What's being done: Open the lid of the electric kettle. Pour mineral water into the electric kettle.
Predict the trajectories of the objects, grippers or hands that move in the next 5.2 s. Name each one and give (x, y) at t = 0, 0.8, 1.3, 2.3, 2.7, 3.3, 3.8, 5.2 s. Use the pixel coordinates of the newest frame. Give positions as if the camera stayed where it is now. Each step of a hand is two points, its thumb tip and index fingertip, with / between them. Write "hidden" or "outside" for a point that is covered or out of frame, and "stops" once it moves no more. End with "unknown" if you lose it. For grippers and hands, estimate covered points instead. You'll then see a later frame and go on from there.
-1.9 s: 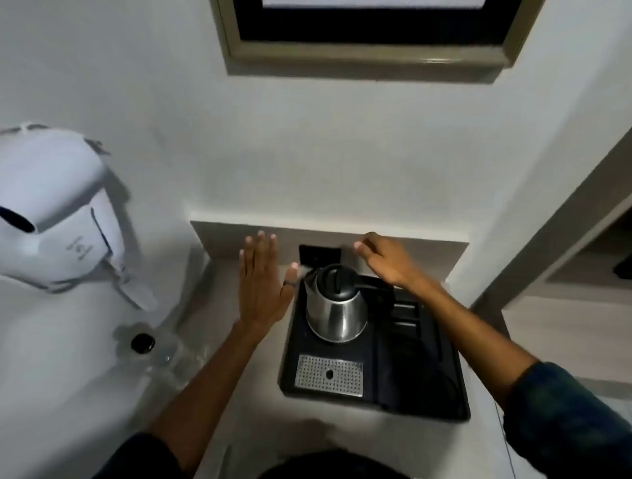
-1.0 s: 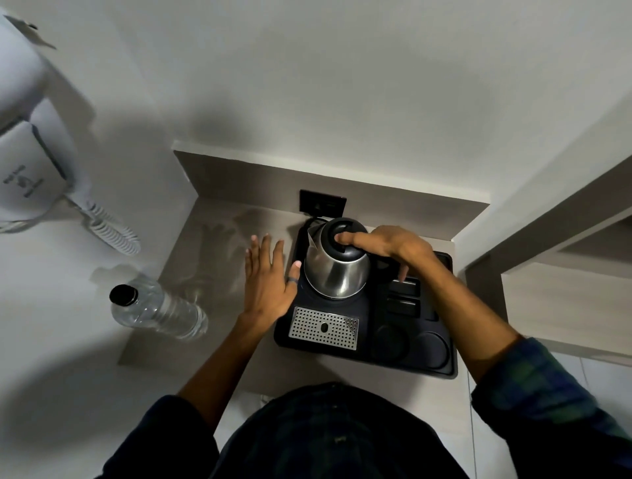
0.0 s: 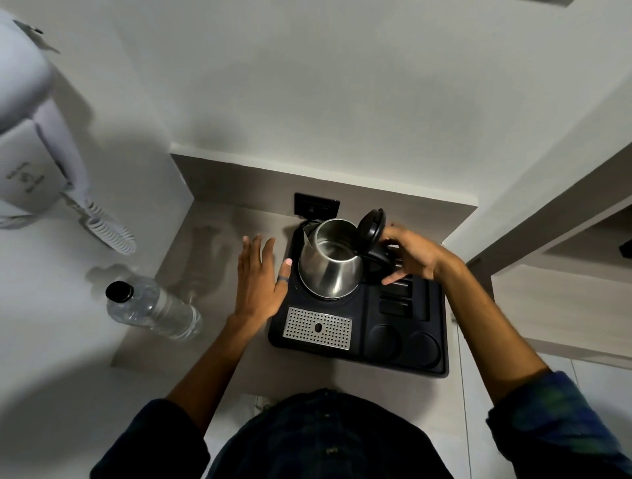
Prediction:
steel electric kettle with black lid: (332, 261) (331, 262) (331, 260) (230, 250) (230, 269) (230, 270) (230, 270) (237, 270)
clear plastic water bottle: (153, 308) (153, 308) (153, 308) (153, 308) (153, 308) (153, 308) (153, 308) (177, 305)
black bottle cap: (120, 291) (120, 291) (120, 291) (120, 291) (115, 290) (229, 323) (238, 333) (238, 330)
left hand: (286, 262)/(270, 242) (285, 261)/(277, 238) (275, 266)/(265, 243) (229, 303)/(194, 275) (140, 297)/(118, 280) (230, 322)/(225, 314) (244, 328)/(219, 325) (205, 321)/(179, 286)
right hand: (372, 237)/(369, 237) (373, 267)/(372, 211) (368, 265)/(380, 231) (274, 241)/(262, 223) (268, 254)/(259, 237) (295, 283)/(300, 262) (285, 291)/(283, 277) (276, 248)/(268, 229)

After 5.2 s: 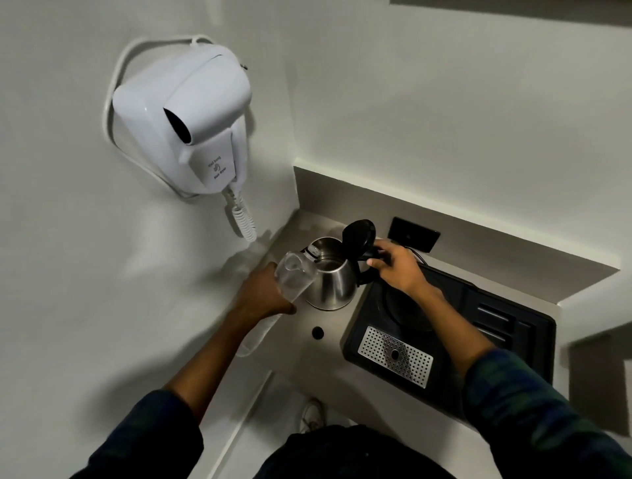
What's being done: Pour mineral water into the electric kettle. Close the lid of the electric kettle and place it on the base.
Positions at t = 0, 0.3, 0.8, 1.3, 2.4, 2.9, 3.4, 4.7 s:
clear plastic water bottle: (279, 292) (279, 288) (268, 285) (266, 279) (281, 275) (265, 281) (256, 289) (255, 294)
black bottle cap: (317, 333) (317, 333) (317, 333) (317, 333) (317, 333) (317, 333) (312, 334) (242, 265)
left hand: (298, 313)/(282, 277) (293, 315)/(275, 276) (286, 311)/(271, 272) (279, 302)/(267, 264) (304, 296)/(278, 266) (288, 295)/(254, 273) (285, 316)/(243, 284) (254, 268)/(232, 254)
right hand: (371, 263)/(367, 245) (374, 263)/(369, 245) (375, 264)/(369, 247) (375, 263)/(366, 246) (375, 265)/(370, 245) (378, 295)/(376, 289) (310, 335)/(304, 329) (337, 278)/(351, 253)

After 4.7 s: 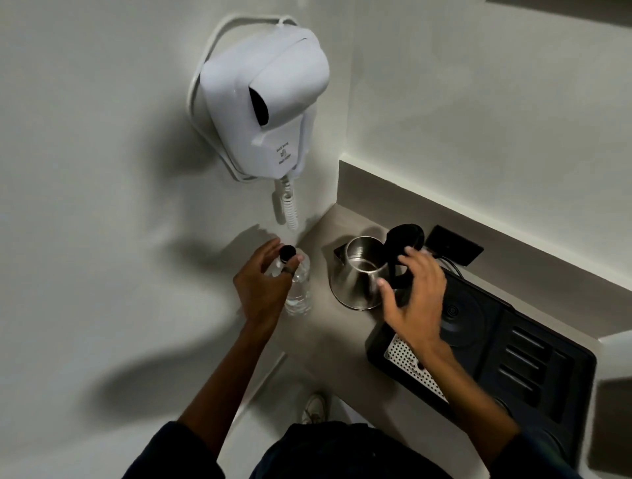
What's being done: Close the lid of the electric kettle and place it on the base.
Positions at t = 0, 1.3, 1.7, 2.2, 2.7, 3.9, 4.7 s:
steel electric kettle with black lid: (360, 274) (369, 264) (374, 268) (367, 271) (368, 273) (467, 293) (468, 304)
left hand: (300, 259)/(279, 241) (376, 296)/(360, 256) (390, 275)/(359, 238) (362, 263)/(343, 238) (342, 263)/(331, 236) (427, 287)/(414, 243) (455, 299)/(447, 251)
right hand: (382, 280)/(400, 257) (373, 272)/(374, 239) (411, 238)/(398, 260) (410, 234)/(403, 260) (415, 236)/(407, 261) (557, 269)/(527, 303) (546, 285)/(523, 319)

